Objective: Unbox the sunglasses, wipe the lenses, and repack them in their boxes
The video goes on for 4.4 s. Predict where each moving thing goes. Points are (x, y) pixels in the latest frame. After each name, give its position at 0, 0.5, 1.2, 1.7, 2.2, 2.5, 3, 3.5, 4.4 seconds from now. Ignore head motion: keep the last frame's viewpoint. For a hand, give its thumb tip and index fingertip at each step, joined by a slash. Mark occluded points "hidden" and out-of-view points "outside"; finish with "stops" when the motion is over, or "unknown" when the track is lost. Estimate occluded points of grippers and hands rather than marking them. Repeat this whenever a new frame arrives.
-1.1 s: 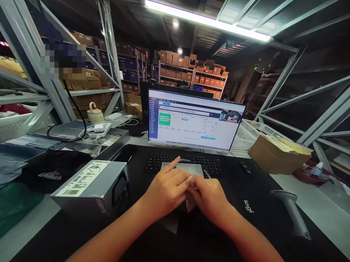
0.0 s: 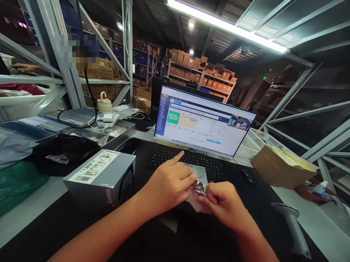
mirrored sunglasses: (196, 188) (192, 190) (194, 192) (194, 190) (192, 184) (195, 180) (196, 189) (194, 192) (196, 193)
light gray cleaning cloth: (198, 202) (203, 211) (201, 205) (199, 204) (205, 203) (192, 189) (207, 200) (207, 203) (210, 205)
left hand: (190, 181)/(197, 180) (186, 179)/(195, 177) (192, 184)/(199, 184) (190, 182)/(195, 182) (184, 175)/(193, 172) (194, 179)/(198, 179) (190, 181)/(198, 180) (184, 179)/(196, 179) (187, 180)/(198, 178)
right hand: (198, 197)/(218, 206) (206, 212)/(226, 207) (200, 208)/(217, 211) (199, 200)/(220, 202) (201, 201)/(223, 199) (191, 190)/(208, 200) (205, 200)/(226, 201) (206, 204)/(229, 203) (211, 207)/(234, 208)

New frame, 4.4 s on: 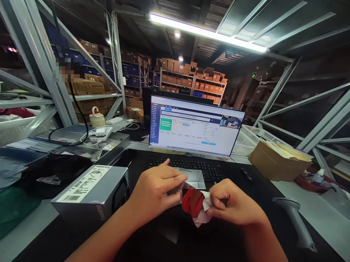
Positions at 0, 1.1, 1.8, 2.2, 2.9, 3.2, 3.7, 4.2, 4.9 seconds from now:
mirrored sunglasses: (189, 199) (196, 171) (193, 177) (196, 173) (194, 169) (196, 177) (195, 183) (197, 205) (201, 209)
light gray cleaning cloth: (204, 210) (195, 193) (193, 190) (201, 181) (194, 183) (209, 186) (234, 168) (219, 205) (215, 194)
left hand: (179, 186)/(190, 183) (181, 190)/(194, 179) (186, 189)/(186, 190) (189, 188)/(193, 185) (185, 182)/(190, 184) (189, 183)/(192, 187) (183, 187)/(184, 191) (191, 213)/(191, 209) (196, 208)/(198, 209)
right hand: (205, 211)/(228, 209) (193, 189)/(212, 199) (189, 188)/(206, 206) (206, 170)/(211, 182) (195, 175)/(205, 193) (214, 165)/(221, 177) (245, 171)/(264, 182) (214, 205)/(234, 194) (222, 203)/(241, 198)

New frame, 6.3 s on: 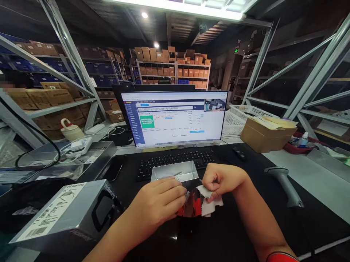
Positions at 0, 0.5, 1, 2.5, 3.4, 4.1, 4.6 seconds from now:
mirrored sunglasses: (189, 205) (183, 199) (183, 194) (182, 198) (179, 190) (183, 192) (181, 194)
light gray cleaning cloth: (209, 201) (191, 197) (201, 183) (196, 202) (205, 164) (214, 142) (199, 194)
left hand: (185, 212)/(185, 202) (180, 195)/(179, 198) (178, 208)/(177, 196) (182, 206)/(180, 198) (172, 205)/(167, 195) (174, 200)/(171, 196) (179, 203)/(176, 195)
right hand: (216, 213)/(221, 184) (182, 195)/(201, 186) (202, 192)/(216, 174) (191, 213)/(209, 188) (209, 156)/(219, 156) (213, 143)/(212, 143) (199, 197)/(202, 182)

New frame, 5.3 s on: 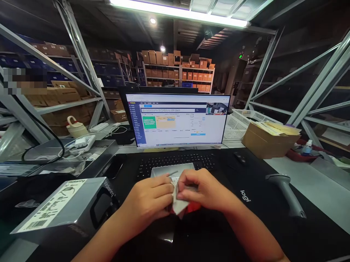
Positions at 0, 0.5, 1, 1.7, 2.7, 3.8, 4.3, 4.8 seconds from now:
mirrored sunglasses: (180, 202) (176, 202) (185, 197) (164, 165) (174, 165) (166, 157) (160, 156) (175, 146)
light gray cleaning cloth: (179, 199) (183, 196) (204, 184) (176, 179) (175, 155) (168, 169) (163, 177) (185, 159)
left hand: (179, 207)/(176, 204) (181, 210)/(178, 205) (181, 209)/(178, 198) (165, 180)/(159, 175) (172, 181)/(172, 177) (166, 179)/(164, 174) (150, 175)/(156, 170) (157, 177)/(157, 161)
right hand: (178, 198)/(182, 194) (190, 196)/(193, 196) (205, 183)/(212, 178) (169, 179)/(179, 174) (180, 150)/(188, 157) (167, 169)/(187, 173) (164, 179)/(176, 188) (192, 163)/(201, 169)

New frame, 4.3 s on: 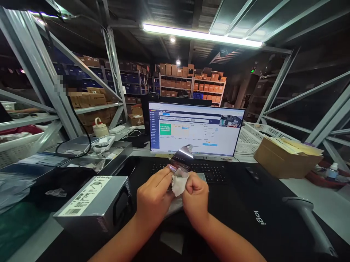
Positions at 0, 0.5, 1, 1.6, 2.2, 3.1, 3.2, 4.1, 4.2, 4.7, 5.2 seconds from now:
mirrored sunglasses: (179, 162) (193, 154) (179, 179) (184, 196) (184, 183) (183, 178) (189, 179) (183, 167) (185, 169) (183, 168) (181, 182)
light gray cleaning cloth: (180, 183) (202, 167) (182, 194) (200, 204) (211, 159) (191, 172) (200, 167) (178, 180) (187, 175) (179, 180) (225, 154)
left hand: (169, 179)/(175, 175) (175, 182)/(177, 167) (174, 187)/(181, 179) (175, 191)/(183, 184) (171, 184)/(175, 177) (177, 185)/(180, 171) (179, 186)/(184, 172) (171, 183)/(175, 164) (176, 184)/(181, 167) (171, 183)/(177, 165) (167, 182)/(182, 170)
right hand: (181, 185)/(193, 195) (209, 173)/(218, 179) (194, 190)/(196, 199) (209, 200)/(216, 199) (218, 158)/(230, 165) (191, 170)/(202, 181) (198, 165)/(208, 176) (180, 184)/(191, 191) (188, 174)/(202, 181) (180, 182)/(194, 188) (222, 155)/(234, 166)

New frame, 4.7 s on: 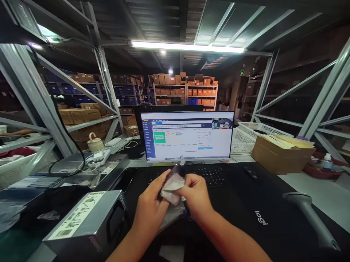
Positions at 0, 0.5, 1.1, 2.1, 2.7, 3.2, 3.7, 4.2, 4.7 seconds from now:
mirrored sunglasses: (176, 175) (175, 190) (175, 196) (175, 200) (173, 204) (174, 176) (183, 174) stops
light gray cleaning cloth: (173, 188) (216, 157) (188, 213) (188, 214) (190, 217) (186, 185) (181, 194) (176, 188) (176, 189)
left hand: (166, 192)/(170, 173) (161, 192)/(175, 177) (167, 194)/(174, 185) (168, 197)/(174, 190) (164, 198)/(171, 190) (161, 191)/(165, 174) (172, 202)/(178, 189) (171, 193)/(176, 190) (173, 194)/(173, 190)
right hand: (174, 190)/(188, 194) (213, 158)/(226, 168) (193, 207)/(204, 206) (194, 212)/(204, 206) (196, 212)/(206, 207) (195, 188)/(204, 194) (190, 193)/(199, 199) (172, 193)/(187, 200) (172, 189)/(186, 195)

